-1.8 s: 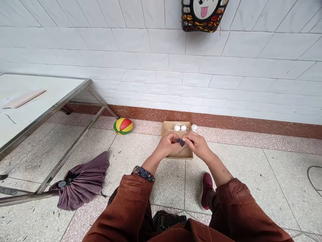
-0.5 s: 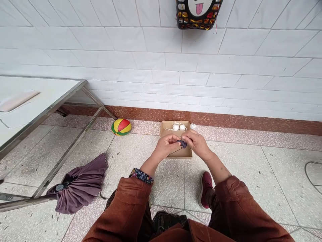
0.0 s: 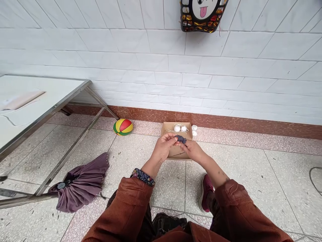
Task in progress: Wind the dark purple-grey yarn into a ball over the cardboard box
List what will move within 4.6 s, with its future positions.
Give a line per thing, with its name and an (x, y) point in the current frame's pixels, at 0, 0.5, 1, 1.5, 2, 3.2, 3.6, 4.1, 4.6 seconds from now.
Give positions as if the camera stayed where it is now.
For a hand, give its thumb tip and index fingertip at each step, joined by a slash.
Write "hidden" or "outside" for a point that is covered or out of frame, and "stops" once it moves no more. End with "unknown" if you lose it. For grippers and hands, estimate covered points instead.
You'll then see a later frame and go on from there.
small dark purple-grey yarn bundle: (181, 139) (183, 145) (176, 136) (183, 145) (171, 131) (180, 137) (183, 144) (177, 136) (181, 137)
left hand: (178, 139)/(176, 137) (181, 145)/(180, 144) (174, 135)/(172, 135) (181, 144)/(178, 143) (169, 132)/(167, 132) (177, 136)/(175, 136) (180, 142)/(177, 141) (175, 137)/(174, 137) (177, 137)/(174, 137)
right hand: (179, 145)/(177, 147) (185, 138)/(182, 140) (177, 144)/(173, 145) (187, 136)/(185, 138) (174, 151)/(174, 154) (182, 140)/(179, 142) (184, 137)/(183, 141) (181, 140)/(179, 143) (180, 142)/(178, 138)

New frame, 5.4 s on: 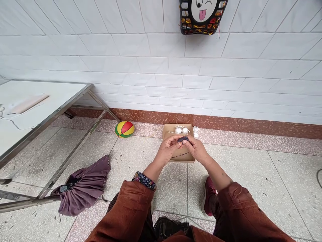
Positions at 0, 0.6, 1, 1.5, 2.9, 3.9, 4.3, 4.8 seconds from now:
small dark purple-grey yarn bundle: (183, 139) (169, 131) (186, 148) (178, 137) (180, 151) (179, 142) (177, 145) (177, 140)
left hand: (184, 143)/(184, 137) (170, 133)/(168, 130) (186, 151)/(185, 143) (178, 141)/(177, 136) (179, 158)/(176, 149) (179, 149)/(176, 140) (179, 150)/(177, 144) (178, 146)/(176, 138)
right hand: (183, 141)/(180, 142) (178, 150)/(176, 152) (191, 136)/(189, 140) (182, 146)/(180, 149) (181, 144)/(181, 148) (183, 147)/(181, 149) (179, 153)/(178, 154) (180, 147)/(179, 149)

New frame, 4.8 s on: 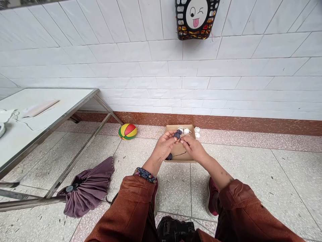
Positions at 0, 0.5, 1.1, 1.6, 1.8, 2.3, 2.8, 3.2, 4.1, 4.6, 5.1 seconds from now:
small dark purple-grey yarn bundle: (178, 134) (181, 143) (176, 135) (183, 141) (178, 134) (183, 143) (177, 134) (187, 147) (179, 140) (181, 137) (178, 139)
left hand: (178, 139)/(176, 132) (181, 148)/(180, 143) (177, 139)/(176, 134) (183, 145)/(181, 137) (179, 138)/(177, 132) (183, 147)/(182, 143) (177, 137)/(174, 134) (185, 150)/(184, 143) (180, 145)/(178, 139) (181, 141)/(179, 136) (181, 143)/(179, 139)
right hand: (181, 141)/(180, 143) (184, 138)/(183, 142) (177, 147)/(177, 150) (187, 134)/(187, 138) (182, 141)/(181, 144) (186, 138)/(184, 141) (178, 146)/(177, 148) (188, 136)/(187, 139) (183, 143)/(181, 146) (185, 141)/(184, 144) (182, 146)/(180, 147)

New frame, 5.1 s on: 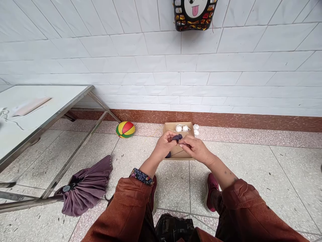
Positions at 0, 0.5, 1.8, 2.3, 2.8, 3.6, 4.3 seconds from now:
small dark purple-grey yarn bundle: (177, 138) (180, 139) (177, 140) (176, 136) (185, 144) (177, 138) (174, 134)
left hand: (180, 142)/(177, 137) (184, 142)/(183, 139) (181, 142)/(178, 139) (176, 137)/(174, 133) (184, 145)/(182, 140) (180, 141)/(179, 138) (175, 137)/(173, 132)
right hand: (181, 145)/(179, 146) (184, 139)/(183, 141) (184, 140)/(183, 142) (180, 144)/(179, 147) (187, 136)/(185, 140) (181, 143)/(180, 145) (178, 152)/(178, 155)

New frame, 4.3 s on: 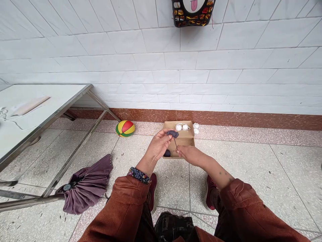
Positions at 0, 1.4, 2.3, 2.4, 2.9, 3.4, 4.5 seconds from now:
small dark purple-grey yarn bundle: (173, 134) (178, 143) (177, 138) (177, 138) (176, 141) (178, 138) (179, 138)
left hand: (173, 136)/(172, 131) (181, 146)/(176, 142) (177, 140)/(176, 136) (178, 140)/(176, 136) (179, 144)/(178, 140) (177, 142)/(179, 135) (178, 142)/(179, 136)
right hand: (177, 151)/(177, 154) (181, 140)/(180, 142) (181, 142)/(182, 145) (181, 142)/(181, 144) (180, 141)/(180, 144) (180, 138)/(181, 142) (181, 141)/(182, 144)

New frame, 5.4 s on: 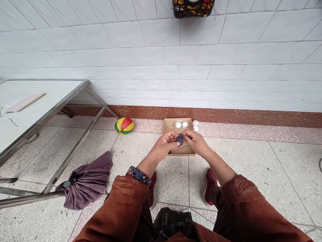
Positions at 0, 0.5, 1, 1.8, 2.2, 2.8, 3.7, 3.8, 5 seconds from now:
small dark purple-grey yarn bundle: (180, 138) (172, 132) (181, 139) (184, 145) (173, 131) (183, 141) (183, 139) (178, 133) (173, 130)
left hand: (181, 143)/(178, 138) (175, 136)/(171, 132) (182, 145)/(179, 138) (184, 151)/(182, 144) (175, 136)/(170, 129) (183, 147)/(181, 140) (183, 146)/(182, 139) (179, 139)/(176, 133) (175, 135)/(172, 128)
right hand: (181, 136)/(182, 139) (176, 147)/(177, 151) (183, 134)/(183, 138) (185, 133)/(184, 137) (178, 144)/(176, 146) (185, 134)/(185, 137) (186, 132)/(186, 136) (183, 135)/(182, 138) (177, 145)/(177, 147)

